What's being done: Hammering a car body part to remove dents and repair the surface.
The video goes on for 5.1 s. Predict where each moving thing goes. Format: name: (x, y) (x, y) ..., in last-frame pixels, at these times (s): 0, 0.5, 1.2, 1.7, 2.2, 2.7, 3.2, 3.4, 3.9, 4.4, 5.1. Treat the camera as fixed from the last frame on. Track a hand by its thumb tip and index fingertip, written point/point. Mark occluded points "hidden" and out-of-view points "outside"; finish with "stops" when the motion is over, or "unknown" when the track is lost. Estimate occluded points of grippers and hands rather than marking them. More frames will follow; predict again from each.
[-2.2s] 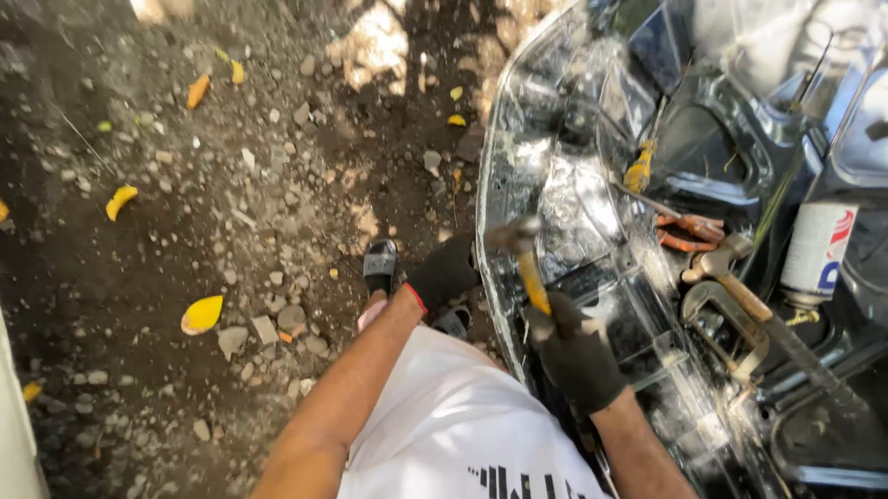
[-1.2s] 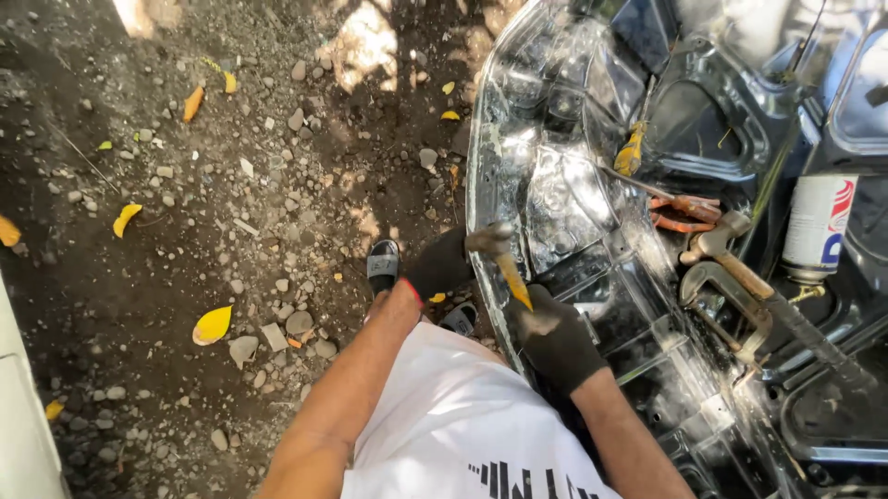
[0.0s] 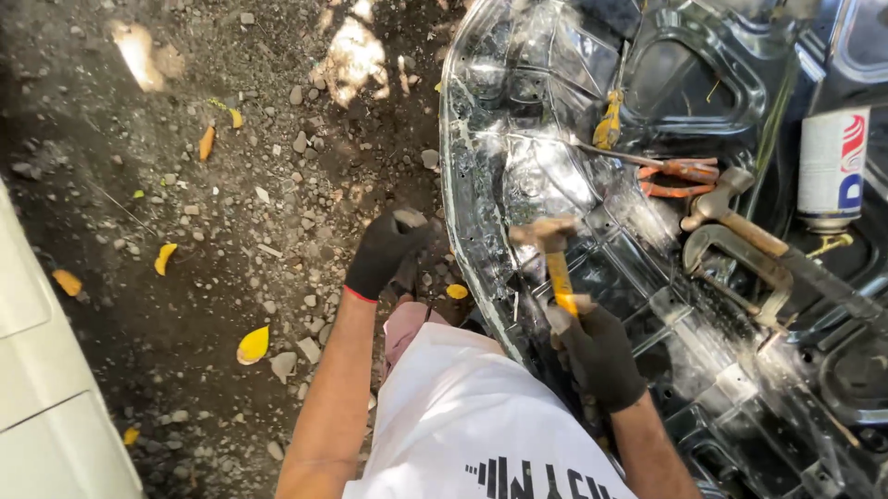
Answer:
yellow-handled ball-peen hammer: (563, 294) (568, 295) (569, 293) (807, 276) (649, 284) (602, 295) (811, 304) (745, 275) (634, 275) (589, 292) (585, 288)
small metal dolly block: (409, 222) (502, 186) (509, 212) (509, 213) (521, 170) (511, 186) (517, 197) (514, 197) (502, 178) (497, 149) (502, 158)
left hand: (436, 233)/(430, 240) (520, 216)/(507, 196) (524, 244)/(513, 221) (513, 242)/(511, 226) (539, 209)/(510, 199) (520, 223)/(512, 206) (517, 230)/(518, 212) (513, 230)/(515, 210) (518, 213)/(506, 199) (511, 184)/(492, 172) (517, 189)/(496, 183)
right hand: (553, 314)/(551, 318) (557, 307)/(556, 318) (559, 309)/(554, 318) (755, 292)/(740, 294) (626, 290)/(618, 296) (590, 309)/(583, 320) (788, 319)/(753, 298) (769, 306)/(731, 305) (616, 284)/(606, 290) (578, 305)/(571, 315) (574, 304)/(572, 313)

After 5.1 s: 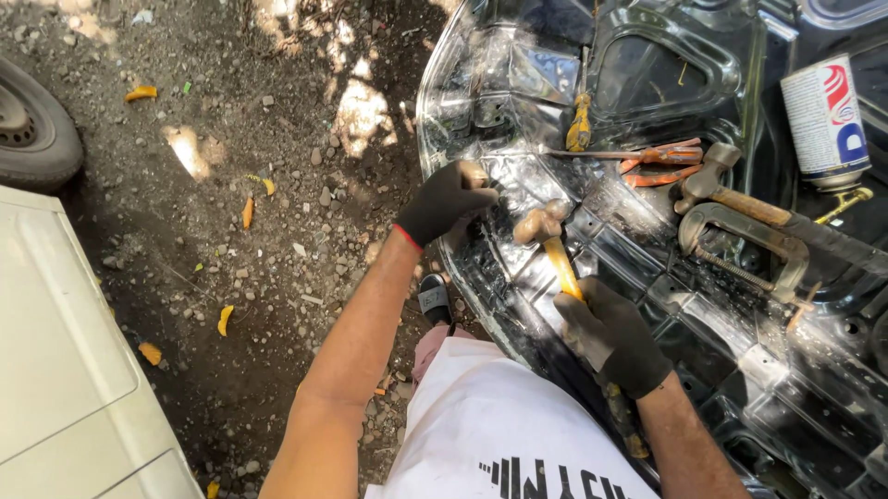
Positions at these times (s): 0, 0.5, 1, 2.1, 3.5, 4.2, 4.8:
yellow-handled ball-peen hammer: (569, 284) (584, 280) (581, 281) (567, 275) (555, 209) (564, 203) (785, 293)
small metal dolly block: (473, 176) (451, 241) (443, 221) (443, 139) (442, 139) (452, 150) (445, 168)
left hand: (492, 201)/(473, 200) (450, 253)/(449, 225) (449, 235)/(435, 230) (462, 160)/(442, 156) (461, 164)/(452, 155) (467, 179)/(456, 167) (457, 195)/(453, 179)
right hand: (559, 301)/(563, 310) (570, 294)/(571, 304) (569, 293)/(576, 309) (556, 289)/(557, 296) (543, 218)/(543, 214) (549, 227)/(548, 219) (526, 263)/(529, 254)

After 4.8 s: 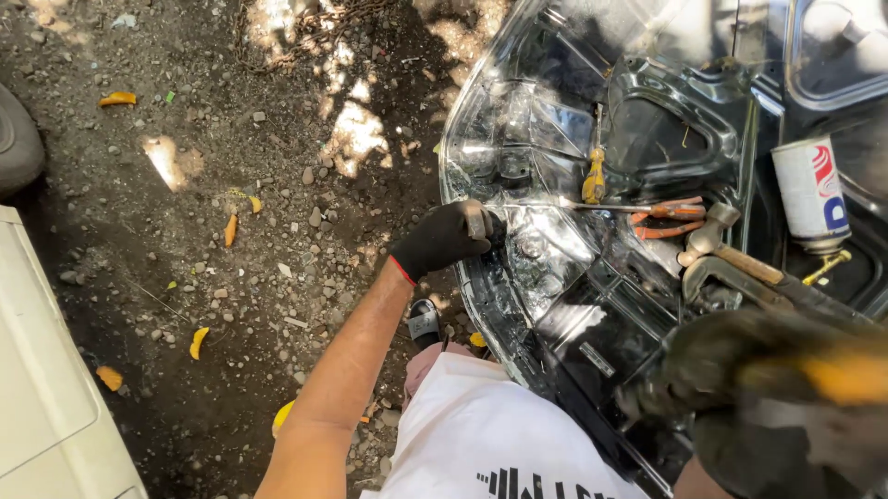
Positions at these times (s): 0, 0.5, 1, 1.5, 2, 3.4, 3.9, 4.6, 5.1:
yellow-handled ball-peen hammer: (826, 377) (589, 280) (558, 302) (569, 290) (555, 297) (508, 274) (496, 272) (543, 298) (565, 298)
small metal dolly block: (476, 220) (470, 190) (469, 202) (470, 202) (461, 209) hidden hidden hidden (410, 225)
left hand: (487, 247)/(484, 231) (485, 226)/(481, 208) (485, 233)/(482, 218) (486, 229)/(481, 213) (473, 232)/(465, 226) (433, 238)/(445, 225) (435, 239)/(451, 225) (430, 232)/(449, 235) (417, 234)/(422, 217)
right hand: (570, 327)/(569, 315) (571, 303)/(570, 290) (555, 336)/(553, 315) (563, 314)/(560, 303) (550, 318)/(548, 313) (504, 291)/(509, 274) (490, 289)/(493, 260) (538, 318)/(539, 306) (559, 323)/(557, 306)

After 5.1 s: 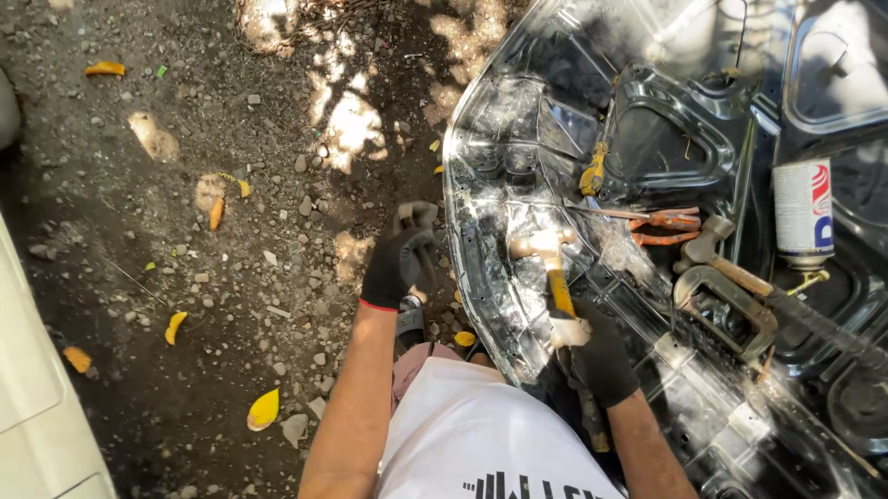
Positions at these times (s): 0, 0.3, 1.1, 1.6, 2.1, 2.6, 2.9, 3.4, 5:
yellow-handled ball-peen hammer: (562, 299) (562, 300) (706, 317) (577, 296) (579, 314) (576, 303) (570, 293) (856, 406) (525, 273)
small metal dolly block: (413, 216) (492, 193) (488, 222) (476, 192) (454, 187) (481, 201) (484, 207) (481, 216) (476, 202)
left hand: (420, 225)/(426, 209) (503, 216)/(493, 199) (484, 243)/(488, 222) (489, 222)/(484, 223) (472, 206)/(464, 198) (487, 224)/(487, 209) (488, 234)/(483, 223) (486, 241)/(484, 229) (494, 212)/(494, 201)
right hand: (556, 323)/(553, 307) (555, 315)/(548, 315) (628, 369)/(623, 345) (558, 320)/(559, 304) (566, 331)/(562, 335) (563, 322)/(558, 315) (559, 313)/(561, 301) (577, 366)/(582, 348) (530, 286)/(540, 286)

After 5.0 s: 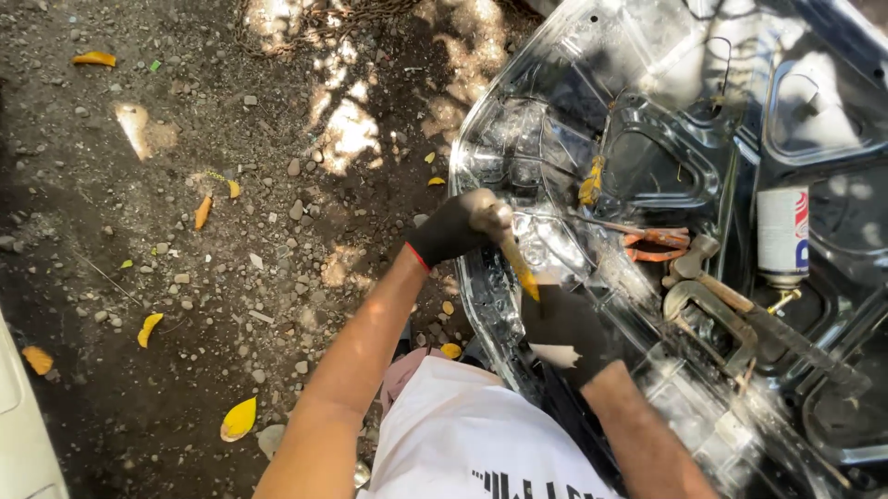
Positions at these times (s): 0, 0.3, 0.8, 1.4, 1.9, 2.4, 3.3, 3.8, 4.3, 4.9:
yellow-handled ball-peen hammer: (527, 283) (577, 281) (562, 308) (573, 261) (574, 287) (665, 321) (567, 311) (572, 331) (578, 330) (560, 307)
small metal dolly block: (481, 212) (487, 190) (496, 194) (488, 198) (495, 204) (489, 216) (469, 193) (454, 207) (433, 216) (452, 220)
left hand: (499, 223)/(499, 213) (494, 221)/(491, 208) (497, 219)/(499, 205) (494, 219)/(500, 194) (501, 230)/(496, 218) (495, 242)/(499, 220) (483, 217)/(480, 206) (475, 232)/(462, 215) (458, 237)/(453, 215) (473, 240)/(471, 234)
right hand: (533, 294)/(541, 296) (573, 294)/(561, 297) (556, 326)/(550, 325) (571, 275)/(562, 282) (565, 302)/(562, 295) (603, 334)/(598, 319) (558, 330)/(554, 324) (566, 345)/(561, 358) (570, 345)/(566, 353) (554, 325)/(552, 319)

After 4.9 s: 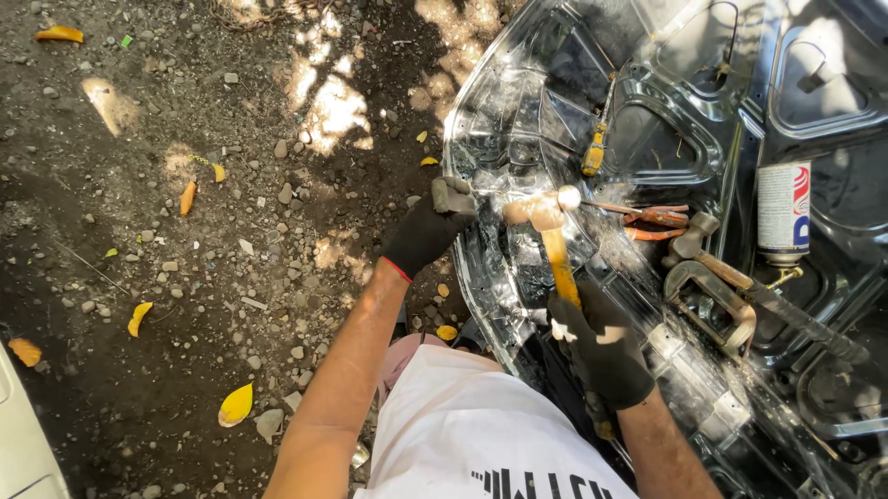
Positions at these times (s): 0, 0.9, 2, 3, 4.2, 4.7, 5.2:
yellow-handled ball-peen hammer: (565, 286) (576, 247) (606, 229) (581, 241) (524, 175) (603, 245) (586, 230)
small metal dolly block: (450, 197) (416, 161) (456, 171) (438, 111) hidden (424, 99) (478, 118)
left hand: (472, 217)/(469, 211) (447, 180)/(444, 174) (480, 184)/(462, 169) (462, 129)/(449, 115) (482, 156)/(470, 127) (452, 123)/(445, 106) (485, 141)/(489, 127)
right hand: (558, 304)/(556, 298) (567, 265)/(561, 272) (596, 260)/(596, 241) (578, 259)/(582, 266) (632, 269)/(620, 250) (590, 258)/(586, 270) (582, 256)/(577, 255)

